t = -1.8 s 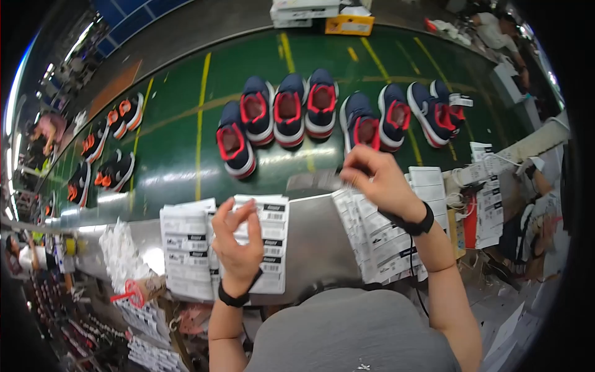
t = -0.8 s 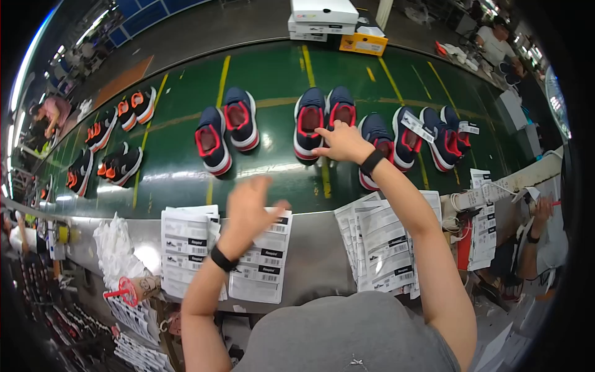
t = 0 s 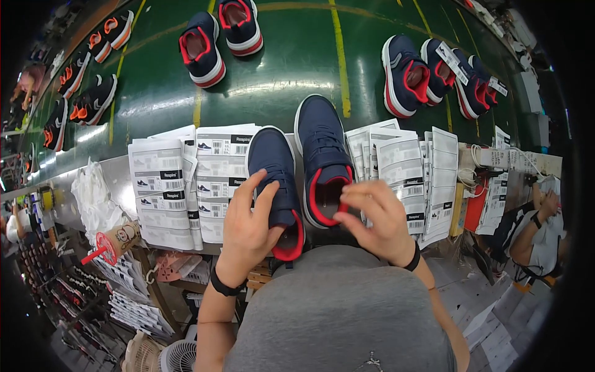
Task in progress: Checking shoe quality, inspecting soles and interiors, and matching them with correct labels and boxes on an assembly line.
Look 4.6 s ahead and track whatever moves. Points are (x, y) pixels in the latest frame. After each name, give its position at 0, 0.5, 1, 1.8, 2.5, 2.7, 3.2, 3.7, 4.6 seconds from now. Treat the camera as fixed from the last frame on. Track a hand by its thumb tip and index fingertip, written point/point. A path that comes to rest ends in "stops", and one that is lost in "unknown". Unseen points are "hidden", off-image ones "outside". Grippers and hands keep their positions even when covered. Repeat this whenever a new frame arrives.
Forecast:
navy sneaker with red lining: (274, 186) (284, 206) (283, 210) (265, 171) (299, 107) (325, 54) (360, 72) stops
navy sneaker with red lining: (324, 160) (339, 197) (347, 197) (372, 170) (400, 114) (383, 50) (391, 65) stops
left hand: (277, 222)/(274, 184) (288, 161)/(278, 148) (281, 139)/(272, 134) (268, 196)/(229, 123) (296, 131)/(308, 113) (300, 64)/(291, 48) (220, 193)/(212, 193) (233, 200)/(220, 203) (231, 206)/(222, 202)
right hand: (337, 221)/(343, 201) (333, 150)/(332, 138) (325, 128)/(333, 126) (403, 157)/(408, 117) (446, 196)/(442, 175) (411, 68)/(410, 57) (303, 152)/(293, 133) (250, 188)/(251, 182) (250, 166)/(257, 163)

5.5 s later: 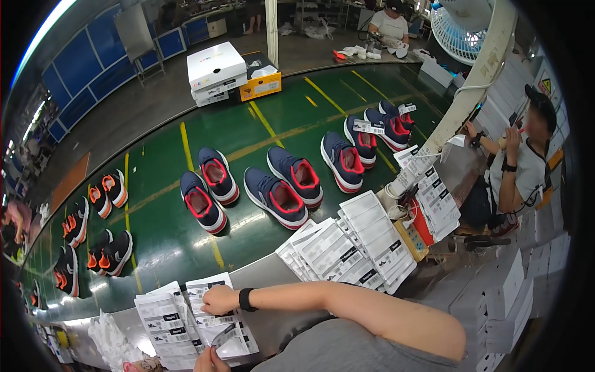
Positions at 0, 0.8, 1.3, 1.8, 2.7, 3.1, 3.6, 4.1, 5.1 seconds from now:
navy sneaker with red lining: (203, 202) (203, 202) (203, 202) (203, 202) (203, 202) (218, 208) (226, 296) (224, 307) (231, 319)
navy sneaker with red lining: (218, 176) (218, 176) (218, 176) (218, 176) (218, 176) (233, 183) (269, 290) (257, 300) (290, 301)
white barcode label: (223, 336) (275, 247) (297, 158) (329, 152) stops
left hand: (212, 351)/(206, 348) (210, 301)/(192, 282) (235, 319)/(212, 304) (294, 283)/(282, 262) (258, 196)/(239, 167) (221, 189)/(218, 194) (283, 338)/(266, 332) (241, 330)/(212, 305) (211, 280)/(210, 279)
right hand: (203, 310)/(215, 308) (275, 248)/(275, 239) (303, 162)/(320, 140) (288, 263)/(282, 246) (293, 300)/(287, 276) (292, 290)/(292, 260) (279, 320)/(278, 271) (272, 322)/(268, 288) (232, 263)/(235, 264)

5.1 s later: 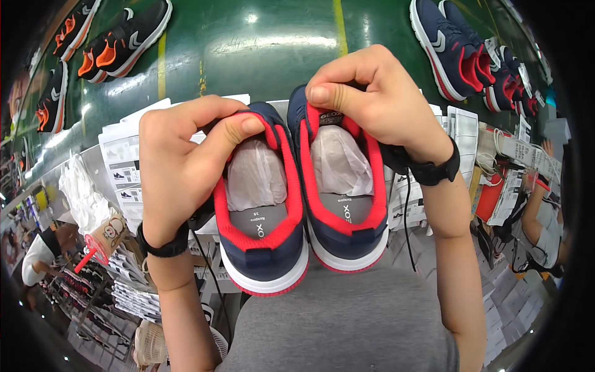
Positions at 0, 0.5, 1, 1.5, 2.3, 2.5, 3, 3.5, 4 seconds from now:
navy sneaker with red lining: (260, 200) (254, 149) (261, 114) (254, 51) (278, 20) (278, 20) (278, 20) (278, 20) (290, 18)
navy sneaker with red lining: (341, 181) (316, 135) (388, 102) (388, 45) (340, 10) stops
white barcode label: hidden hidden hidden hidden (224, 165) (234, 169) (224, 176) (226, 163) (347, 10)
left hand: (255, 119)/(248, 115) (243, 182)/(238, 134) (200, 275)/(210, 255) (219, 62)/(228, 37) (199, 172)/(191, 174) (206, 175)/(196, 174) (216, 183)/(212, 184) (188, 208)/(153, 186) (322, 67)/(310, 36)
right hand: (310, 96)/(309, 98) (339, 167)/(335, 114) (446, 147)/(442, 92) (418, 76)/(405, 48) (237, 153)/(237, 144) (236, 146)/(243, 140) (236, 138)/(243, 133) (219, 134)/(220, 143) (356, 10)/(368, 6)

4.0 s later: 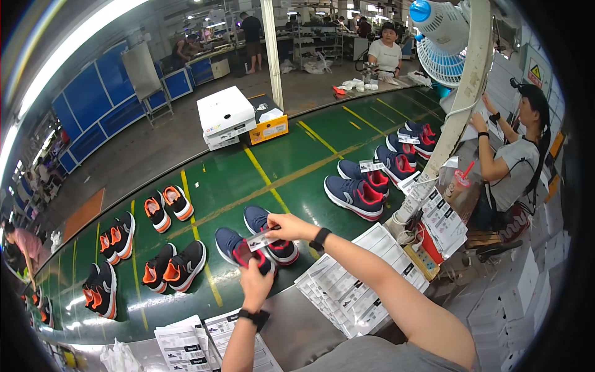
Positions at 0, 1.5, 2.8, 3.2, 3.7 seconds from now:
navy sneaker with red lining: (244, 252) (285, 215) stops
white barcode label: (263, 238) (316, 191) stops
left hand: (271, 273)/(257, 259) outside (257, 371)/outside outside outside
right hand: (267, 235)/(273, 227) (337, 175)/(336, 157) outside outside outside

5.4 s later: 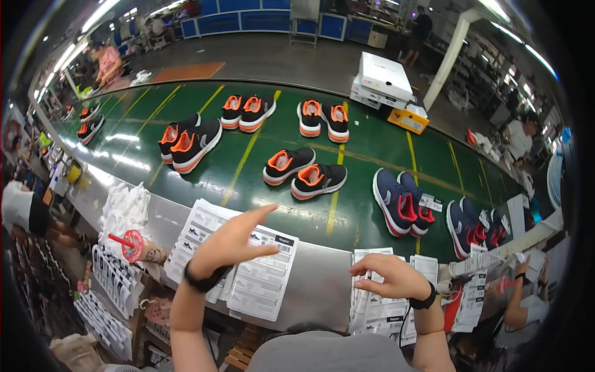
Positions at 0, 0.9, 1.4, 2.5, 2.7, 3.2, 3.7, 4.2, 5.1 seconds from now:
black sneaker with orange lining: (310, 118) (307, 116) (305, 159) (312, 254) (316, 245) (317, 246) (308, 254) (316, 227) (325, 192)
black sneaker with orange lining: (337, 122) (335, 121) (329, 170) (327, 283) (333, 301) (337, 314) (325, 280) (364, 271) (344, 177)
pair of black and orange sneakers: (305, 173) (239, 167) (244, 163) (238, 154) stops
left hand: (276, 253)/(274, 205) (249, 183)/(239, 174) (280, 186)/(264, 165) (303, 280)/(302, 267) (307, 251)/(306, 246) (309, 240)/(308, 242) (289, 282)/(288, 249) (268, 246)/(260, 208) (310, 186)/(308, 174)
right hand: (357, 287)/(355, 273) (310, 132)/(320, 116) (310, 172)/(313, 167) (330, 283)/(330, 270) (334, 257)/(336, 252) (333, 245)/(333, 248) (341, 289)/(346, 259) (375, 329)/(376, 314) (358, 254)/(362, 239)

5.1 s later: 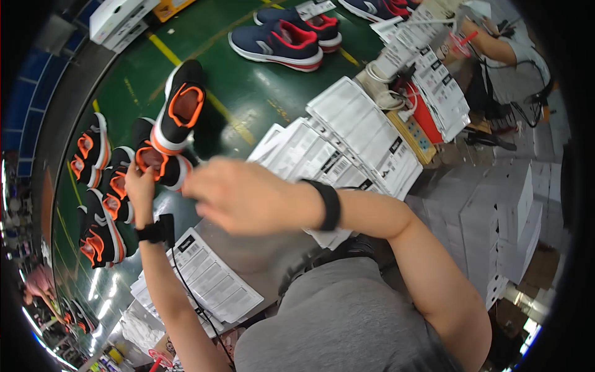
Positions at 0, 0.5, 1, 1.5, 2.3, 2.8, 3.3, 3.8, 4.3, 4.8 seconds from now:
black sneaker with orange lining: (160, 158) (219, 111) stops
black sneaker with orange lining: (179, 107) (179, 107) (176, 91) (199, 88) (228, 69) stops
sheet of black-shoe labels: hidden hidden hidden hidden (366, 145) (279, 181) (289, 163) (263, 205) (302, 193) (300, 190)
bundle of mostly peeled label sheets: (364, 135) (363, 129) (398, 112) (362, 117) (386, 108) (361, 133) (348, 137) (341, 149) (361, 131) (365, 126)
left hand: (149, 167)/(140, 160) (262, 148)/(268, 119) (157, 110)/(158, 99) (199, 101)/(189, 79) (351, 139)/(341, 143) (217, 167)/(196, 172) (237, 149)/(223, 152) (192, 176)/(189, 179) (271, 173)/(241, 155) (358, 137)/(349, 150)
right hand: (207, 210)/(193, 192) (373, 182)/(380, 168) (425, 152)/(425, 142) (383, 172)/(379, 155) (407, 156)/(408, 137) (388, 202)/(388, 156) (361, 190)/(367, 163) (345, 208)/(346, 180) (363, 176)/(368, 158) (367, 173)/(372, 158)

